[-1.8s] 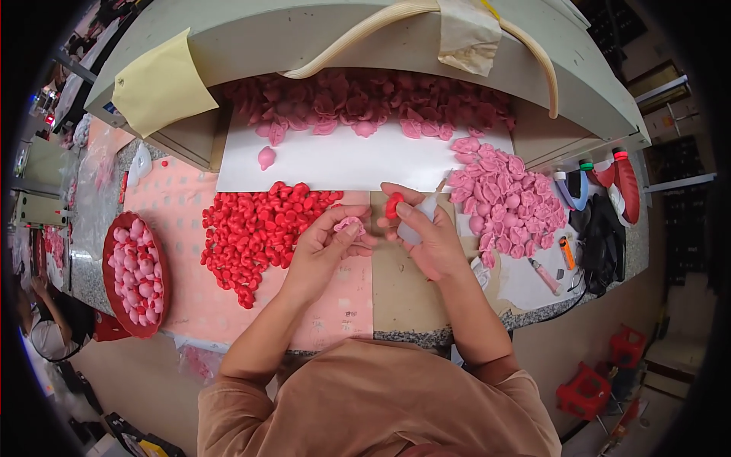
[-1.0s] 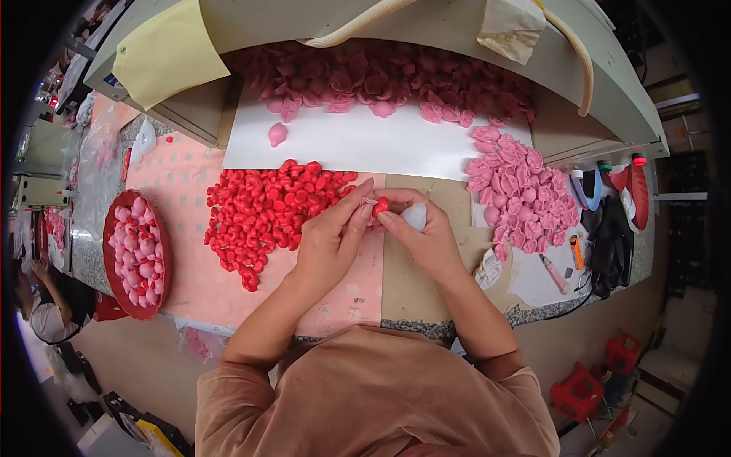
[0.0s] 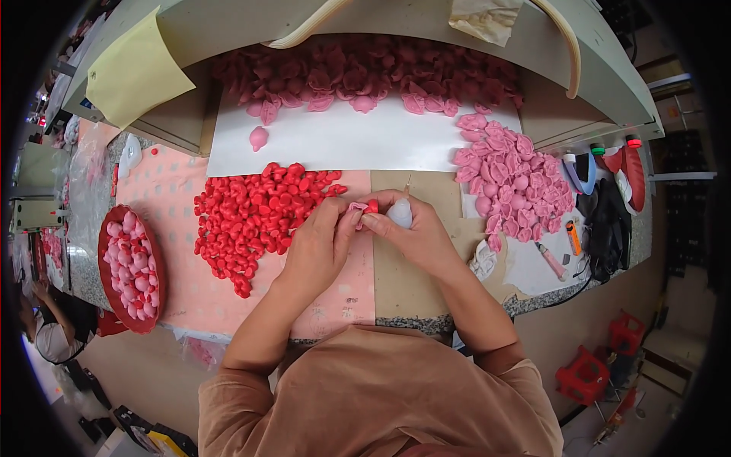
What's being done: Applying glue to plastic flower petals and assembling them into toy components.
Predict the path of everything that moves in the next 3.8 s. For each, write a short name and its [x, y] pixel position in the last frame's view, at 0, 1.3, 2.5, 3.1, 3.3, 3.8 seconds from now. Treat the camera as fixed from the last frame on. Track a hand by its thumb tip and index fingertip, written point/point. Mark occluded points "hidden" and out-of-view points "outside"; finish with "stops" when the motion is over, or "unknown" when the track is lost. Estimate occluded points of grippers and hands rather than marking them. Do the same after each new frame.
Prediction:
translucent glue bottle: [400, 213] [386, 226] [414, 205] [441, 194] [445, 193] [432, 208]
red plastic toy feet piece: [371, 207] [356, 219] [328, 209] [340, 208] [347, 210] [352, 211]
pink plastic half shell: [358, 213] [341, 222] [333, 194] [354, 205] [362, 213] [366, 213]
left hand: [353, 215]/[348, 209] [340, 222]/[338, 228] [296, 184]/[334, 171] [327, 195]/[355, 181] [335, 199]/[364, 191] [338, 201]/[365, 194]
right hand: [369, 218]/[363, 204] [357, 234]/[355, 211] [388, 216]/[399, 205] [441, 194]/[442, 190] [446, 194]/[445, 184] [418, 209]/[431, 199]

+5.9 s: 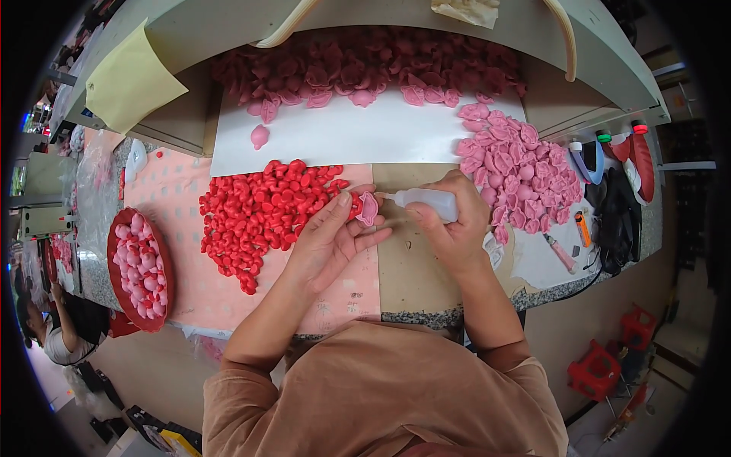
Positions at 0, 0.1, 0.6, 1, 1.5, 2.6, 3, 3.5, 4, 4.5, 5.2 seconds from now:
translucent glue bottle: [427, 203] [424, 207] [426, 207] [424, 208] [424, 209] [425, 210] [426, 210] [421, 212] [417, 215] [424, 211] [468, 191]
pink plastic half shell: [368, 208] [368, 208] [368, 207] [366, 202] [361, 192] [355, 184] [356, 184] [357, 184] [359, 186] [361, 187] [364, 190]
left hand: [342, 196]/[369, 188] [343, 196]/[368, 188] [344, 196]/[367, 188] [340, 196]/[363, 182] [338, 193]/[354, 172] [332, 190]/[345, 169] stops
right hand: [408, 209]/[428, 193] [404, 210]/[425, 195] [404, 212]/[425, 196] [401, 214]/[425, 196] [395, 219]/[425, 199] [395, 221]/[426, 199] [402, 215]/[425, 199] [399, 216]/[420, 198] [392, 222]/[416, 203] [404, 218]/[424, 199] [462, 195]/[469, 186]

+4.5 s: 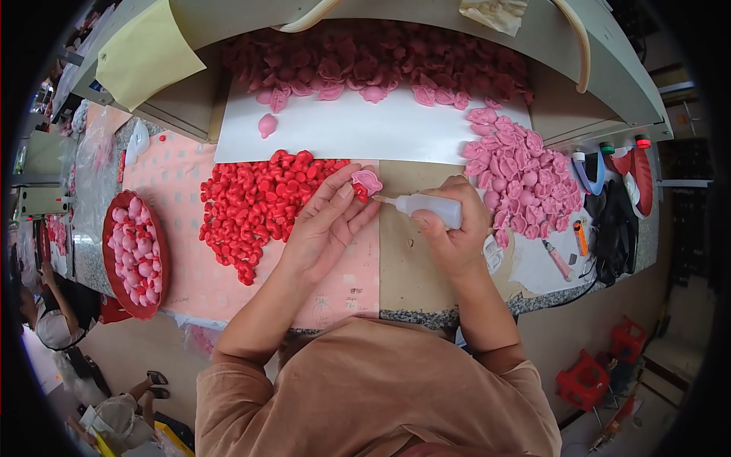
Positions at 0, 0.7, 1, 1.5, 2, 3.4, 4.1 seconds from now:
translucent glue bottle: [431, 209] [475, 191] [522, 228] [474, 199] [453, 215] [425, 210] [431, 209]
red plastic toy feet piece: [360, 192] [362, 194] [352, 199] [319, 190] [328, 183] [357, 194] [362, 204]
pink plastic half shell: [368, 182] [370, 185] [364, 190] [334, 184] [344, 179] [372, 191] [372, 196]
left hand: [344, 187]/[357, 167] [348, 189]/[360, 168] [337, 191]/[357, 174] [307, 185]/[333, 172] [321, 179]/[345, 168] [345, 187]/[369, 189] [347, 195]/[367, 178]
right hand: [411, 214]/[431, 197] [469, 195]/[476, 187] [499, 220]/[512, 209] [481, 211]/[489, 198] [458, 219]/[466, 213] [424, 222]/[430, 206] [393, 217]/[391, 184]

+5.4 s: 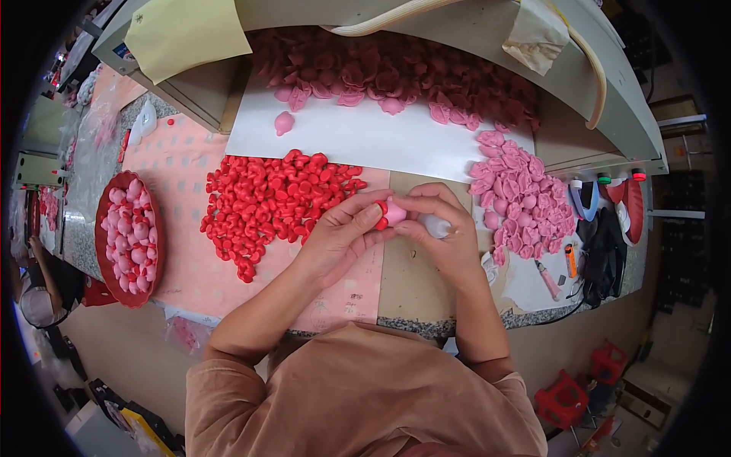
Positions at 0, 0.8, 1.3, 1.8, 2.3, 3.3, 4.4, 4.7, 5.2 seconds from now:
translucent glue bottle: [434, 225] [427, 222] [426, 222] [431, 222] [426, 230] [421, 233] [434, 221] [422, 226] [419, 228]
red plastic toy feet piece: [382, 215] [381, 213] [393, 208] [388, 205] [379, 204] [377, 210] [402, 203] [385, 223] [380, 237]
pink plastic half shell: [391, 209] [391, 208] [400, 206] [398, 205] [388, 210] [386, 213] [411, 205] [394, 217] [387, 227]
pink plastic half shell: [396, 213] [397, 211] [406, 211] [403, 211] [393, 216] [392, 219] [417, 207] [400, 221] [393, 230]
left hand: [371, 207]/[386, 192] [374, 211]/[385, 198] [388, 229]/[381, 192] [383, 225]/[384, 198] [380, 225]/[384, 184] [379, 229]/[382, 193] [369, 211]/[375, 188] [371, 221]/[373, 218] [369, 232]/[365, 231]
right hand: [399, 229]/[399, 201] [392, 224]/[392, 202] [408, 214]/[391, 195] [394, 225]/[399, 189] [390, 235]/[395, 199] [386, 236]/[388, 204] [423, 206]/[398, 186] [410, 216]/[386, 203] [400, 227]/[380, 217]

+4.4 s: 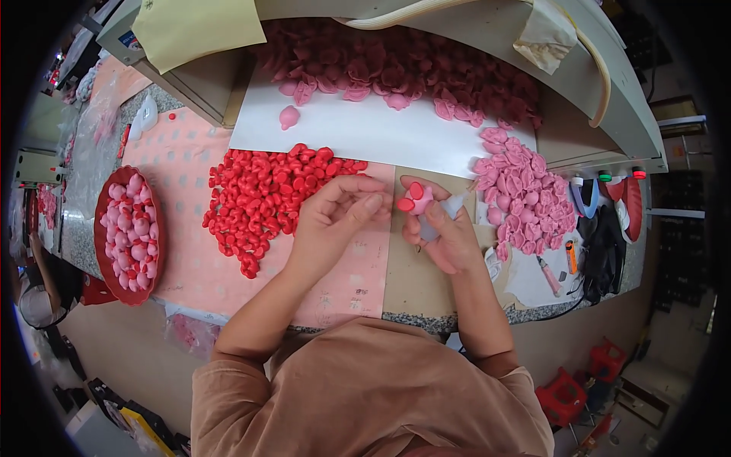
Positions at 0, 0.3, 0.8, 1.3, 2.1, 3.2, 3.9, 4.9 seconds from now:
translucent glue bottle: [441, 216] [430, 221] [426, 223] [421, 225] [429, 223] [433, 230] [424, 229] [422, 225]
red plastic toy feet piece: [410, 198] [393, 217] [388, 232] [385, 234] [383, 227] [382, 220] [377, 219] [375, 214]
pink plastic half shell: [418, 200] [402, 212] [394, 222] [391, 223] [383, 215] [379, 206] [376, 205] [374, 203]
pink plastic half shell: [425, 202] [407, 216] [401, 225] [397, 226] [391, 217] [390, 209] [387, 209] [384, 208]
left hand: [378, 205]/[383, 183] [379, 216]/[380, 212] [377, 226]/[372, 225] [374, 236]/[367, 229] [373, 225]/[377, 211] [368, 224]/[372, 201] [364, 221]/[369, 205] [363, 217]/[367, 201]
right hand: [431, 201]/[405, 181] [417, 210]/[393, 197] [407, 222]/[387, 211] [400, 227]/[381, 217] [398, 225]/[384, 204] [398, 224]/[395, 204] [394, 223]/[388, 206] [392, 220]/[386, 205]

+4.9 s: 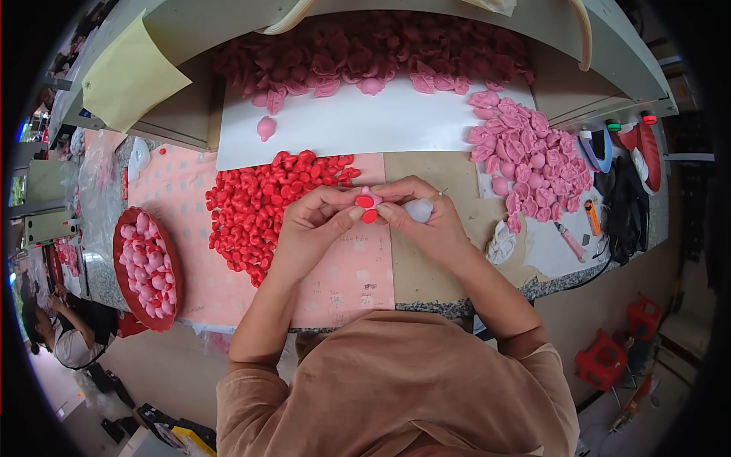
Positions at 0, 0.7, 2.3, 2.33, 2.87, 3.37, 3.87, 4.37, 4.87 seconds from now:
red plastic toy feet piece: [367, 208] [367, 206] [374, 190] [374, 190] [371, 193] stops
pink plastic half shell: [363, 197] [367, 196] [366, 203] [366, 203] [366, 208] stops

